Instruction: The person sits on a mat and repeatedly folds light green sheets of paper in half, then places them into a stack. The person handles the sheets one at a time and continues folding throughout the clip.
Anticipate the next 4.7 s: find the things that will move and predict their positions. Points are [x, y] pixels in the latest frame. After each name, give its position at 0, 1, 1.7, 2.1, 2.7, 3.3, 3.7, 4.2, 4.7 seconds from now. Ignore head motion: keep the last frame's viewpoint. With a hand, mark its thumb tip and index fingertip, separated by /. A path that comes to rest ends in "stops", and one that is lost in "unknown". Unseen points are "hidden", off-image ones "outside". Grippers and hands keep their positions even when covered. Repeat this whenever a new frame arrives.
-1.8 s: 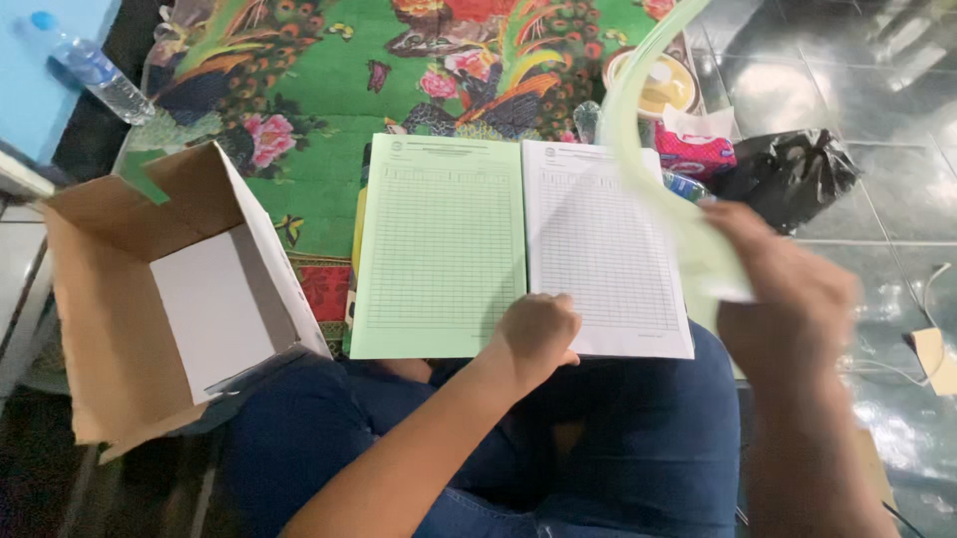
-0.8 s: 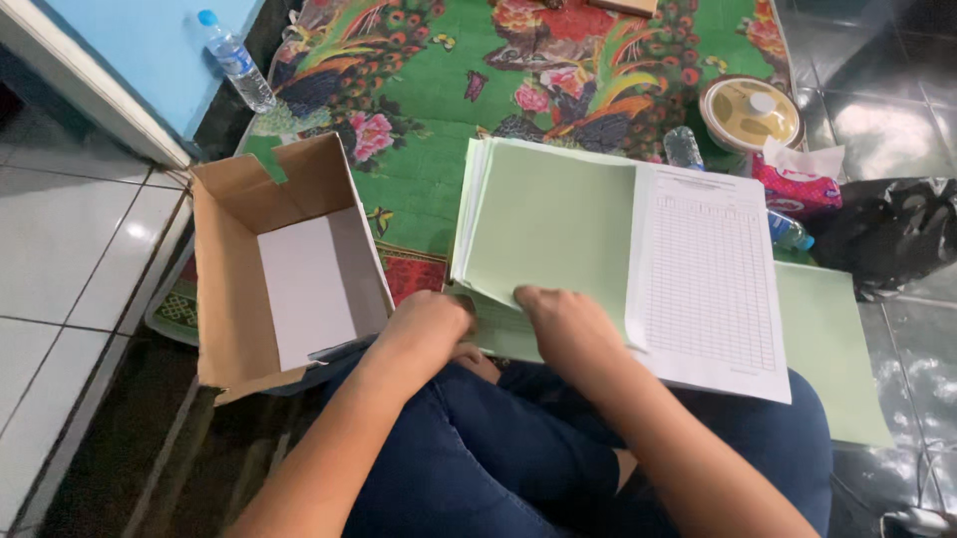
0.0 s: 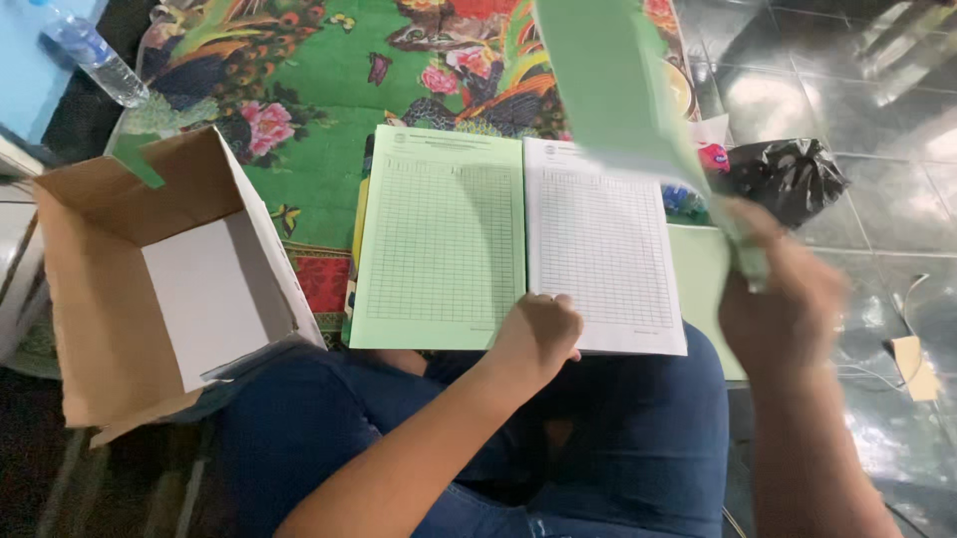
bundle of green and white paper sheets: [628, 105] [455, 228] [455, 240] [751, 133] [622, 229] [447, 236] [665, 156] [623, 236] [482, 162]
left hand: [572, 351]/[553, 344] [383, 339]/[362, 347] [380, 305]/[376, 310] [580, 342]/[556, 331] [559, 313]/[555, 303] [381, 339]/[367, 344] [556, 314]/[577, 298] [555, 337]/[555, 345] [406, 362]/[393, 319]
right hand: [735, 228]/[726, 205] [446, 322]/[430, 316] [432, 338]/[425, 313] [851, 191]/[878, 205] [648, 317]/[643, 296] [424, 347]/[419, 316] [757, 182]/[754, 178] [605, 350]/[589, 312] [510, 252]/[481, 226]

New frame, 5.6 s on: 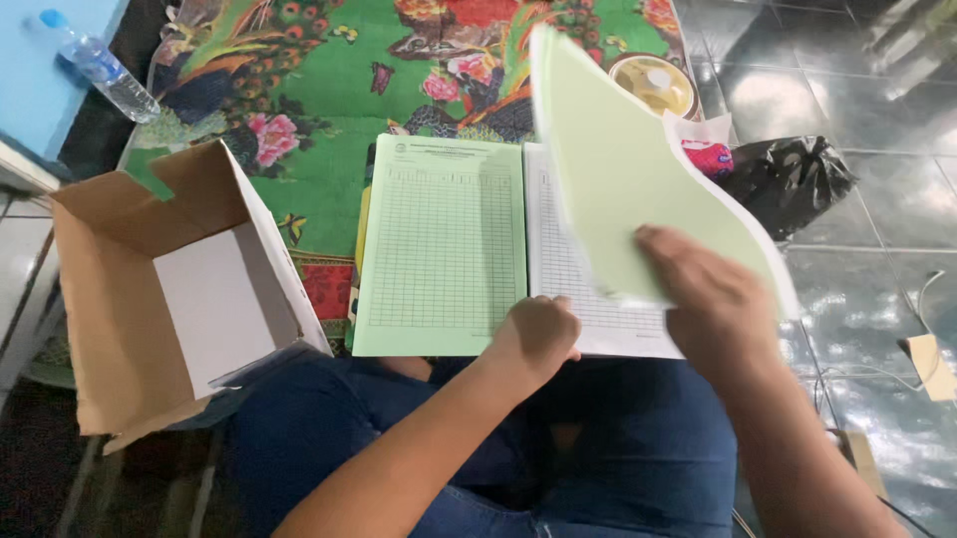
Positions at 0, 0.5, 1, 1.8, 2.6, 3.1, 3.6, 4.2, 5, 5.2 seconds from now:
bundle of green and white paper sheets: [643, 179] [617, 209] [437, 244] [622, 245] [613, 245] [608, 236] [442, 233] [441, 242] [734, 120] [654, 182]
left hand: [576, 357]/[549, 343] [456, 333]/[440, 307] [393, 318]/[375, 333] [563, 352]/[559, 358] [578, 368]/[561, 361] [545, 324]/[555, 319] [379, 342]/[369, 344] [390, 357]/[359, 351] [573, 364]/[550, 346] [560, 357]/[545, 348]
right hand: [700, 283]/[642, 240] [656, 244]/[654, 248] [421, 353]/[421, 310] [629, 347]/[605, 315] [612, 359]/[595, 328] [642, 330]/[645, 327] [444, 323]/[432, 318] [449, 345]/[428, 324] [846, 183]/[846, 193] [666, 304]/[643, 280]

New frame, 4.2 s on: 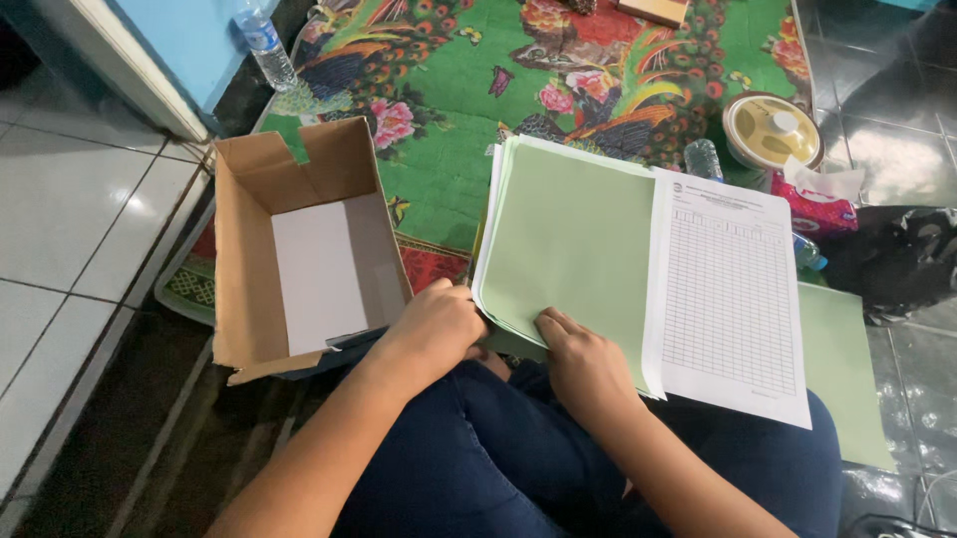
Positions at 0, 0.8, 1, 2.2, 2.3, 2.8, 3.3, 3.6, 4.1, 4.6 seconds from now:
bundle of green and white paper sheets: [568, 251] outside [844, 231] [597, 212] [712, 192] [753, 287] [622, 175] [576, 246] [897, 241] [738, 268]
left hand: [496, 354]/[467, 342] [684, 400]/[666, 377] [666, 390]/[653, 377] [594, 271]/[617, 258] [691, 312]/[690, 307] [670, 375]/[662, 379] [516, 360]/[500, 335] [530, 332]/[503, 334] [677, 390]/[659, 378] [687, 353]/[685, 354]
right hand: [558, 355]/[540, 329] outside [835, 360]/[808, 330] [619, 258]/[639, 277] [798, 217]/[812, 218] [721, 403]/[706, 355] [627, 274]/[603, 255] [536, 349]/[539, 312] outside/[910, 299] [765, 372]/[759, 349]

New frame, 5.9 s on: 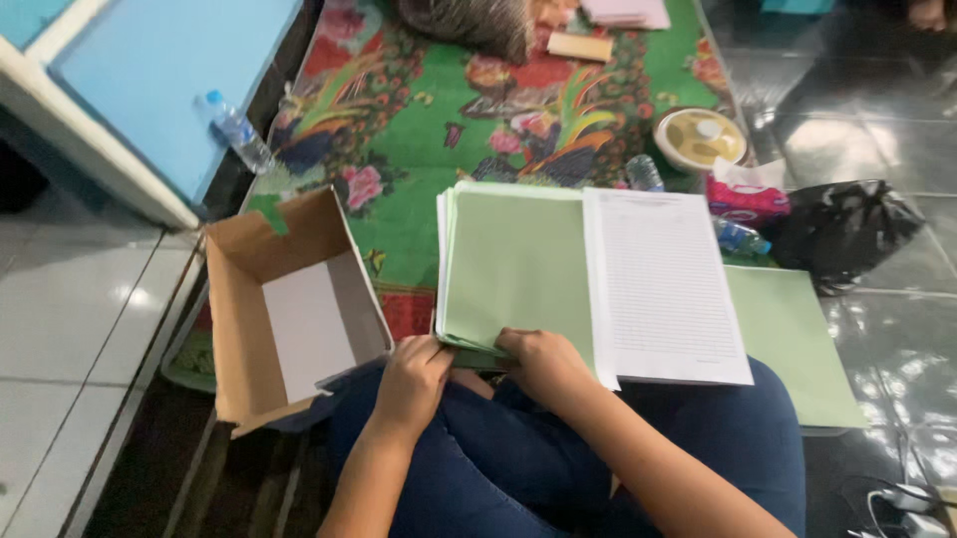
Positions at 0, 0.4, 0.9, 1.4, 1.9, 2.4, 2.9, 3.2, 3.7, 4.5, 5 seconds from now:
bundle of green and white paper sheets: [523, 272] [523, 273] [520, 277] [535, 256] [704, 237] [683, 283] [633, 225] [521, 272] [715, 166] [670, 282] [563, 198]
left hand: [451, 361]/[453, 357] [458, 358]/[460, 349] [469, 370]/[460, 352] [498, 309]/[502, 291] [629, 372]/[616, 361] [631, 352]/[629, 358] [486, 384]/[475, 340] [463, 370]/[454, 362] [627, 341]/[611, 333] [617, 368]/[613, 366] [463, 374]/[450, 348]
right hand: [514, 370]/[506, 353] [505, 359]/[503, 341] [505, 360]/[506, 344] [571, 283]/[571, 290] [701, 334]/[672, 315] [669, 368]/[657, 339] [671, 295]/[650, 261] [506, 349]/[499, 340] [792, 195]/[789, 224] [675, 384]/[650, 345] [591, 283]/[574, 261]

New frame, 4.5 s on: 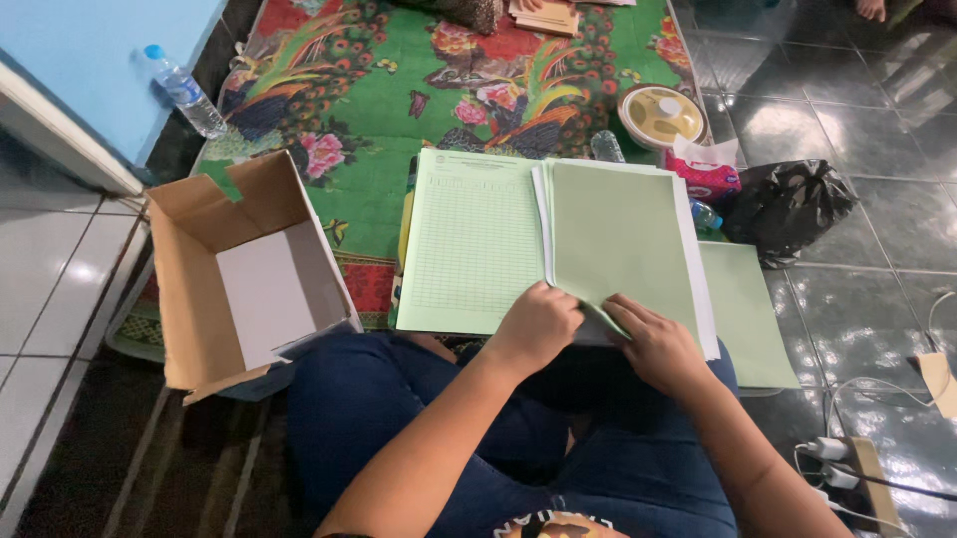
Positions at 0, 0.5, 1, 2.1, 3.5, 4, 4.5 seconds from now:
bundle of green and white paper sheets: [624, 247] [521, 159] [475, 233] [612, 201] [624, 235] [617, 235] [616, 237]
left hand: [572, 329]/[568, 327] [422, 336]/[410, 311] [432, 282]/[422, 286] [482, 297]/[463, 287] [567, 332]/[562, 336] stops
right hand: [625, 343]/[603, 307] [547, 245]/[531, 223] [471, 304]/[467, 282] [646, 239]/[642, 230] [634, 325]/[609, 299] [623, 337]/[604, 309] [618, 339]/[604, 312]

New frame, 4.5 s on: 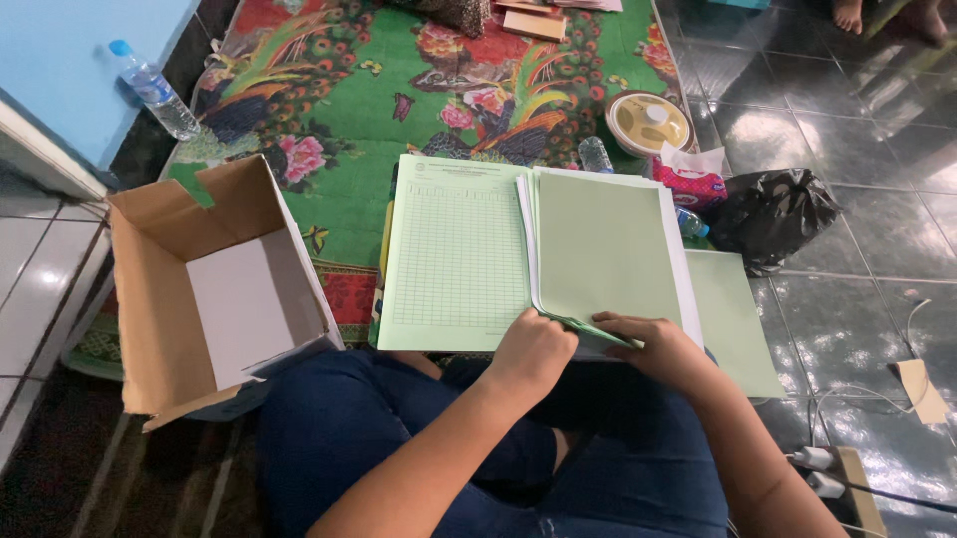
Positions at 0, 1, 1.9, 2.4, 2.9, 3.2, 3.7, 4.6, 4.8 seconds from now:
bundle of green and white paper sheets: [606, 251] [623, 259] [611, 258] [615, 229] [455, 241] [507, 210] [614, 272] [453, 237] [559, 177]
left hand: [553, 345]/[556, 358] [564, 365]/[555, 347] [561, 341]/[561, 341] [443, 343]/[432, 300] [395, 329]/[382, 338] [497, 252]/[507, 238] [560, 350]/[553, 355] [423, 295]/[420, 299] [549, 273]/[548, 273]
right hand: [607, 356]/[594, 327] [630, 358]/[613, 331] [617, 363]/[605, 323] [670, 278]/[685, 292] [459, 336]/[451, 310] [537, 230]/[549, 255] [637, 359]/[596, 322] [452, 314]/[461, 311] [625, 194]/[642, 196]

